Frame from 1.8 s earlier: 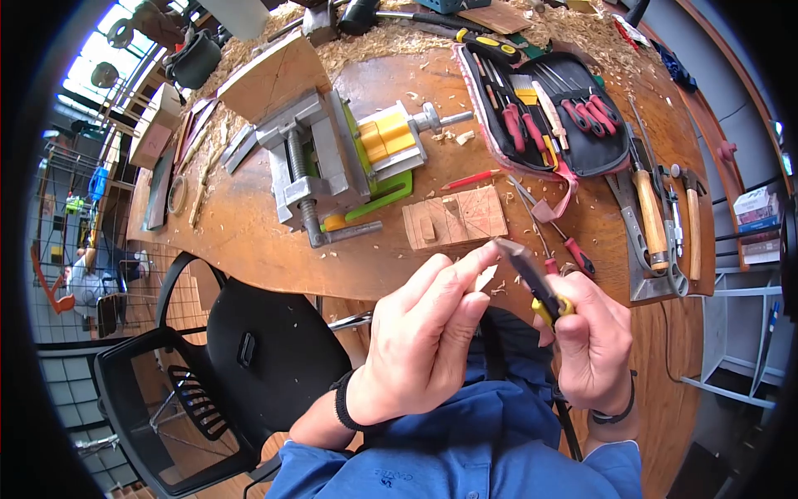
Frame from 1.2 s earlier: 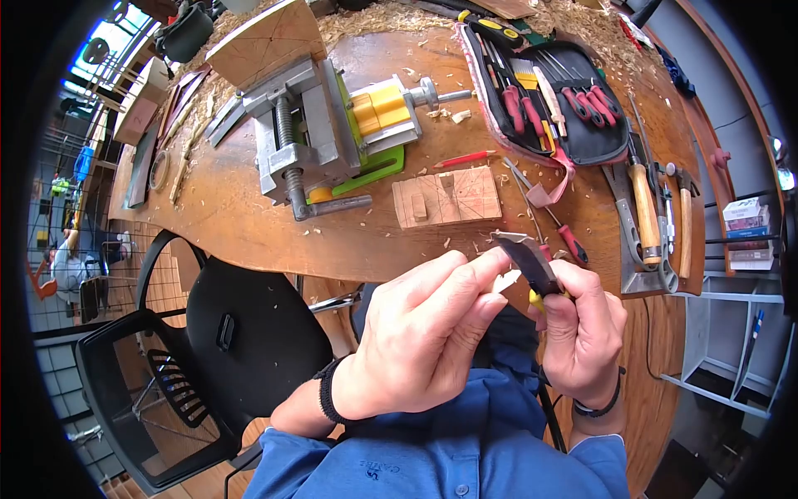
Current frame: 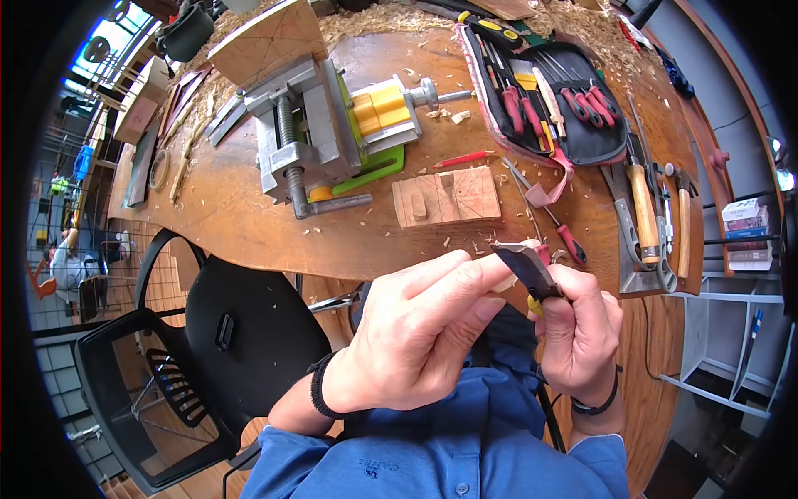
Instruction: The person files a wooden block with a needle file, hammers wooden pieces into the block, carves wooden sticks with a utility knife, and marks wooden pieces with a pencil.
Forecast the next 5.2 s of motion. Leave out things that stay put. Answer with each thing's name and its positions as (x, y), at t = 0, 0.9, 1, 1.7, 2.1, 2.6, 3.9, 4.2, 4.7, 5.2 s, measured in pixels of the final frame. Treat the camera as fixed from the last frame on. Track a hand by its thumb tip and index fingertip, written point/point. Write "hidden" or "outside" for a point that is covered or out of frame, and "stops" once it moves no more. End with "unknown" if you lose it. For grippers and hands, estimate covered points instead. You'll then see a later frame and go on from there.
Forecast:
yellow utility knife: (539, 284) (527, 282) (524, 284) (533, 298) (528, 304) (521, 294) (546, 286) (521, 294) (522, 301) (525, 310)
thin carved wooden stick: (503, 286) (498, 282) (495, 285) (469, 277) (501, 273) (469, 288) (473, 262) (498, 270) (497, 278) (504, 290)
left hand: (492, 303)/(508, 258) (481, 298)/(506, 265) (482, 299)/(512, 267) (483, 290)/(494, 268) (491, 297)/(501, 278) (503, 302)/(503, 286) (458, 270)/(473, 260) (480, 290)/(491, 272) (481, 299)/(483, 280) (488, 317)/(487, 290)
right hand: (533, 299)/(538, 277) (519, 298)/(526, 273) (518, 300)/(525, 272) (533, 296)/(533, 253) (527, 306)/(528, 261) (523, 303)/(517, 258) (536, 290)/(545, 242) (526, 295)/(521, 250) (527, 302)/(518, 256) (527, 306)/(523, 261)

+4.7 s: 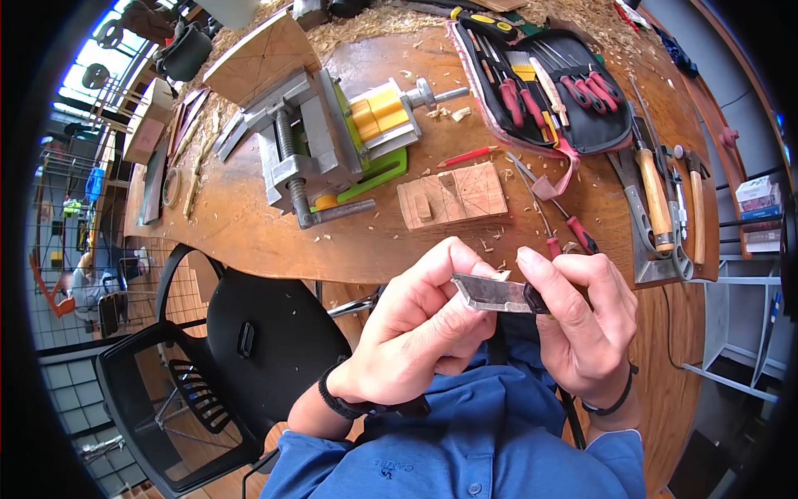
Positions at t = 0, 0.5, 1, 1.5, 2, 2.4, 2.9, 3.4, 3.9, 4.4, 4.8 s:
yellow utility knife: (527, 298) (531, 307) (534, 308) (534, 293) (534, 314) (535, 301) (537, 277) (568, 279) (569, 281) (571, 286) (566, 290)
thin carved wooden stick: (499, 276) (506, 288) (511, 291) (510, 276) (495, 302) (501, 288) (514, 264) (534, 294) (535, 298) (537, 306) (534, 305)
left hand: (482, 298)/(486, 278) (490, 317)/(490, 288) (482, 311)/(486, 292) (509, 298)/(493, 276) (467, 316)/(491, 308) (488, 308)/(483, 286) (507, 276)/(500, 275) (523, 294)/(539, 284) (523, 297)/(545, 272) (518, 301)/(550, 284) (518, 310)/(549, 281)
right hand: (535, 298)/(520, 252) (535, 303)/(525, 257) (547, 300)/(533, 257) (544, 289)/(532, 243) (544, 305)/(528, 260) (542, 297)/(529, 250) (539, 280)/(530, 239) (555, 289)/(551, 275) (549, 291)/(552, 276) (550, 300)/(547, 277) (544, 301)/(546, 271)

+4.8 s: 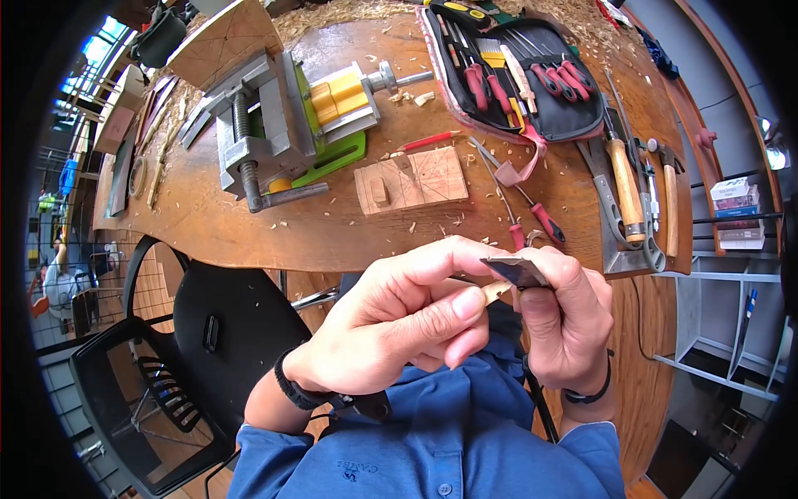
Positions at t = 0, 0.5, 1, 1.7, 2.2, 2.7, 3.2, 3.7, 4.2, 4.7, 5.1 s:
yellow utility knife: (529, 277) (530, 277) (516, 280) (598, 261) (548, 246) (532, 254) (536, 267) (530, 288) (523, 283) (520, 300) (535, 308)
thin carved wooden stick: (493, 292) (494, 294) (490, 294) (487, 269) (483, 257) (494, 280) (499, 291) (502, 306) (496, 301) (495, 309) (494, 283)
left hand: (474, 298)/(510, 268) (475, 299)/(507, 270) (476, 303)/(506, 271) (482, 277)/(496, 235) (474, 267)/(493, 239) (479, 291)/(496, 256) (482, 301)/(499, 277) (483, 315)/(504, 299) (482, 311)/(500, 296) (481, 317)/(496, 306) (487, 295)/(503, 269)
right hand: (505, 289)/(507, 256) (503, 290)/(505, 261) (495, 293)/(492, 268) (543, 268)/(548, 251) (526, 265)/(519, 254) (511, 267)/(504, 257) (513, 279)/(507, 268) (507, 298)/(508, 286) (501, 289)/(505, 278) (486, 298)/(502, 288) (495, 308)/(522, 299)

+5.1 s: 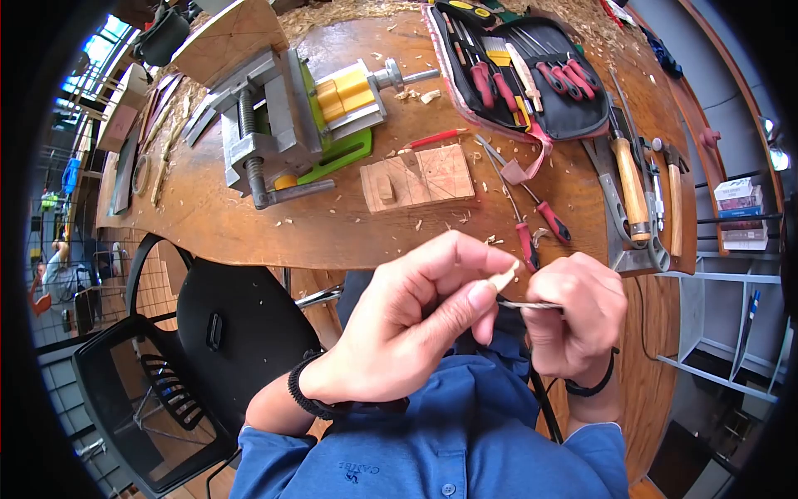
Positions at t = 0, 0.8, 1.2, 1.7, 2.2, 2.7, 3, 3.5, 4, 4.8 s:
yellow utility knife: (544, 306) (537, 264) (529, 275) (526, 276) (604, 194) (587, 212) (579, 233) stops
thin carved wooden stick: (501, 281) (506, 292) (505, 300) (504, 297) (477, 256) (458, 272) (458, 266) (475, 171) (430, 148) (417, 159)
left hand: (495, 293)/(510, 267) (496, 299)/(515, 272) (490, 306)/(508, 293) (498, 309)/(515, 278) (469, 267)/(480, 242) (460, 262)/(467, 244) (449, 254)/(451, 236) (422, 229)/(397, 254) (400, 217)/(378, 172) (384, 205)/(380, 181)
right hand: (502, 306)/(529, 297) (518, 273)/(514, 265) (507, 286)/(508, 279) (500, 286)/(515, 281) (582, 192)/(594, 192) (576, 213)/(588, 170) (579, 231)/(579, 182) (480, 167)/(481, 156) (429, 140)/(432, 133) (437, 146)/(428, 144)

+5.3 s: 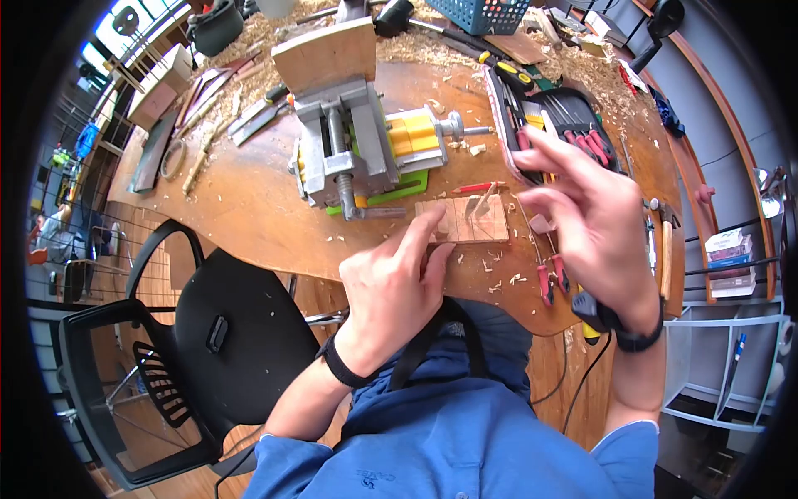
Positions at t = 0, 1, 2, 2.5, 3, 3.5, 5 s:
thin carved wooden stick: (484, 202) (484, 202) (484, 202) (484, 202) (508, 232) (535, 248) (532, 240)
wooden block with upright pegs: (463, 220) (463, 220) (463, 220) (474, 226) (488, 253) (501, 306) (484, 287)
left hand: (444, 245)/(441, 221) (473, 207)/(483, 181) (474, 245)/(459, 170) (458, 251)/(465, 198) (479, 277)/(465, 181) (495, 319)/(471, 206) (476, 277)/(469, 226)
right hand: (547, 186)/(530, 134) (462, 304)/(464, 310) (513, 334)/(519, 337) (540, 344)/(548, 343) (538, 332)/(547, 327) (558, 347)/(564, 293) (531, 314)/(541, 296)

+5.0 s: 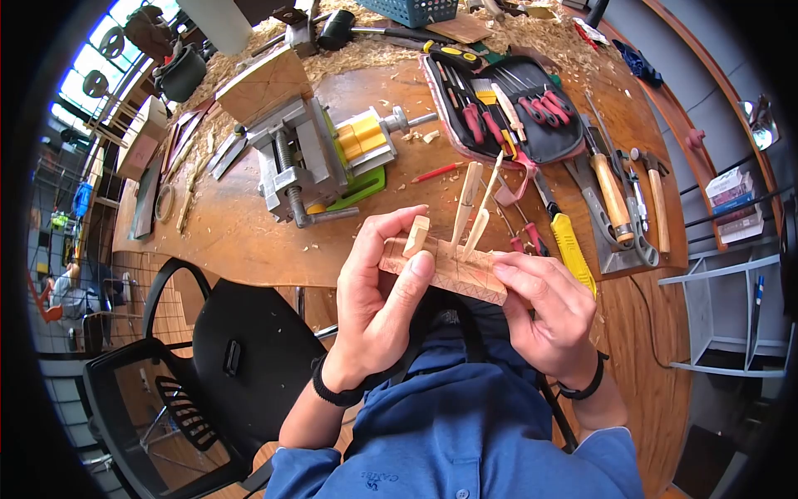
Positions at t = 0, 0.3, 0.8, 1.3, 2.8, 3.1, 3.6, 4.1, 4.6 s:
thin carved wooden stick: (483, 212) (482, 211) (484, 209) (433, 239) (444, 229) (448, 229) (451, 230) (437, 240) (437, 240)
wooden block with upright pegs: (446, 268) (444, 267) (450, 260) (425, 244) (440, 257) stops
left hand: (422, 257)/(414, 210) (421, 256)/(417, 211) (426, 258)/(424, 212) (399, 256)/(400, 217) (450, 240)/(444, 226) (451, 240)/(447, 229) (457, 242)/(451, 229) (460, 258)/(450, 212) (413, 293)/(417, 208)

